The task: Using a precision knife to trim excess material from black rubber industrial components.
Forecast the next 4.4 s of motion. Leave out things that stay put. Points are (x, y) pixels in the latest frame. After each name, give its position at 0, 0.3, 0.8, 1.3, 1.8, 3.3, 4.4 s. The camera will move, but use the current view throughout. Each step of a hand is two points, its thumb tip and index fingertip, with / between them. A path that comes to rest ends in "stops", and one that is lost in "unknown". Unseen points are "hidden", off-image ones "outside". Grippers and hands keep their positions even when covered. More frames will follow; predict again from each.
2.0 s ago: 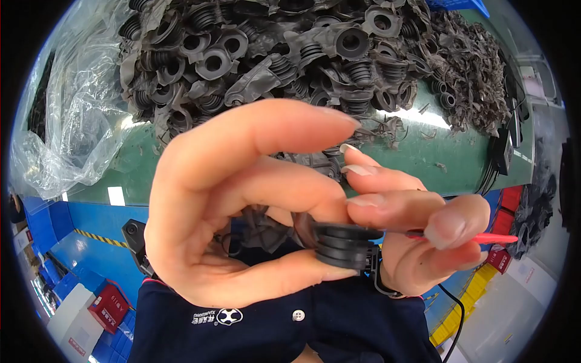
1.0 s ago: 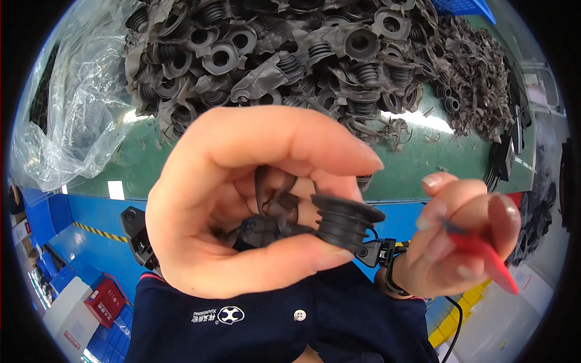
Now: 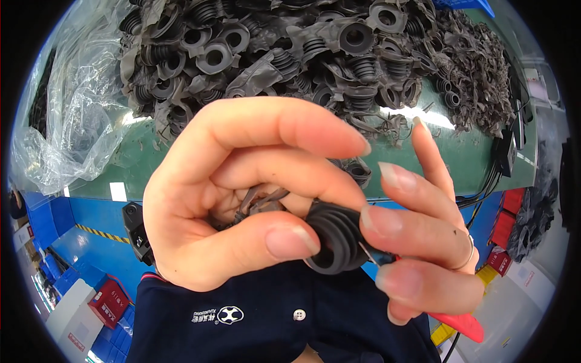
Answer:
red precision knife: (440, 310) (440, 313) (396, 351) (478, 202) (508, 161) (424, 194) (396, 156)
black ribbed rubber grommet: (336, 238) (336, 236) (335, 238) (339, 251) (347, 251) (368, 183) (390, 236)
bunch of rubber trimmings: (257, 204) (257, 202) (270, 199) (248, 224) (260, 221) (253, 205) hidden
left hand: (300, 237)/(282, 109) (299, 229)/(286, 107) (317, 210)/(310, 109) (304, 311)/(303, 131) (318, 297)/(341, 187) (295, 285)/(234, 141) (350, 251)/(268, 204)
right hand: (402, 333)/(398, 281) (408, 327)/(402, 272) (347, 313)/(369, 289) (466, 189)/(455, 129) (491, 122)/(476, 101) (396, 240)/(382, 134) (477, 178)/(382, 198)

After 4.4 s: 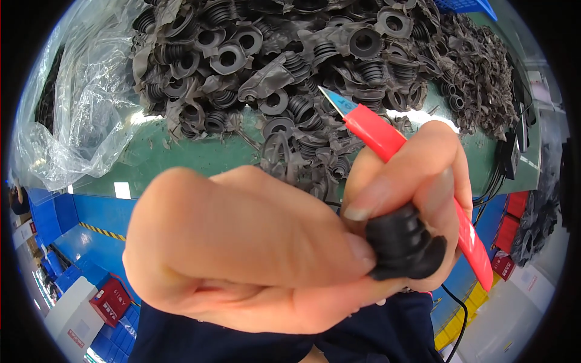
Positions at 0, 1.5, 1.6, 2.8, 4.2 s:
red precision knife: (409, 163) (466, 107) stops
left hand: (365, 257)/(286, 210) (286, 94)/(283, 48) (286, 92)/(283, 48) (148, 42)/outside (362, 179)/(415, 135)

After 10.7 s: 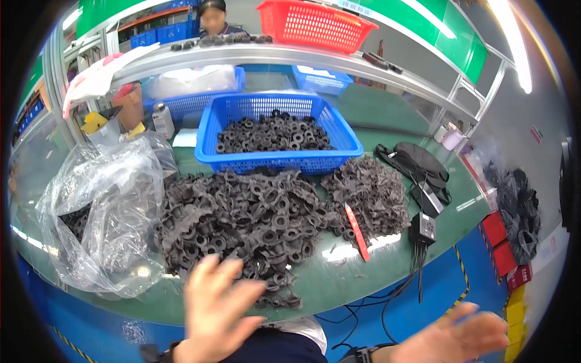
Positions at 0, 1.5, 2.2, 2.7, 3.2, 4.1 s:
left hand: (247, 333)/(227, 297) (205, 272)/(199, 255) (208, 268)/(202, 252) (202, 278)/(197, 258) (187, 297)/(183, 279) (223, 282)/(220, 277)
right hand: outside/(509, 339) outside outside outside (352, 323)/(349, 318) (267, 295)/(264, 280)

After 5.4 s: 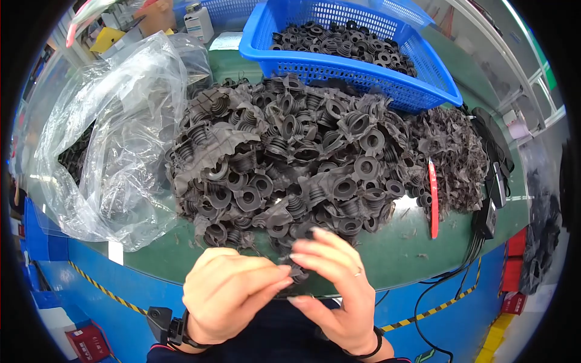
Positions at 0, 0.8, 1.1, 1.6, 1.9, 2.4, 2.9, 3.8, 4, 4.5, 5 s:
strip of untrimmed rubber grommets: (295, 265) (349, 265) (332, 257) (319, 285) (299, 277) (322, 264) (328, 257) (312, 274) (310, 274) (320, 283) (327, 288)
left hand: (283, 279)/(279, 270) (335, 321)/(319, 242) (309, 289)/(294, 261) (292, 297)/(293, 264) (288, 288)/(292, 260) (309, 280)/(311, 267) (317, 279)/(315, 266) (295, 297)/(297, 289) (285, 299)/(292, 300) (243, 281)/(258, 273) (305, 301)/(311, 284)
right hand: (291, 294)/(304, 255) (357, 266)/(360, 229) (353, 256)/(383, 211) (313, 305)/(331, 257) (297, 296)/(315, 250) (334, 268)/(340, 224) (331, 263)/(340, 215) (322, 301)/(342, 235) (318, 299)/(349, 237) (350, 283)/(310, 236) (350, 286)/(307, 239)

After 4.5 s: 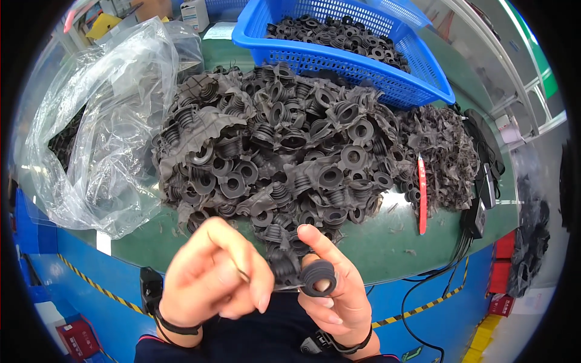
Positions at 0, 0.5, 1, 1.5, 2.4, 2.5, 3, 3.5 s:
strip of untrimmed rubber grommets: (306, 273) (313, 279) (285, 261) (289, 250) (292, 266) (293, 278) (282, 278) (304, 280)
left hand: (225, 266)/(241, 259) (290, 292)/(297, 274) (261, 278)/(285, 267) (264, 275)/(281, 256) (284, 301)/(281, 282) (273, 295)/(286, 280) (272, 278)/(291, 277) (283, 292)/(277, 267)
right hand: (337, 273)/(297, 225) (337, 276)/(293, 228) (307, 278)/(310, 270) (310, 265)/(318, 255) (301, 296)/(319, 290) (300, 297)/(318, 292) (310, 287)/(309, 282) (304, 288)/(313, 288)

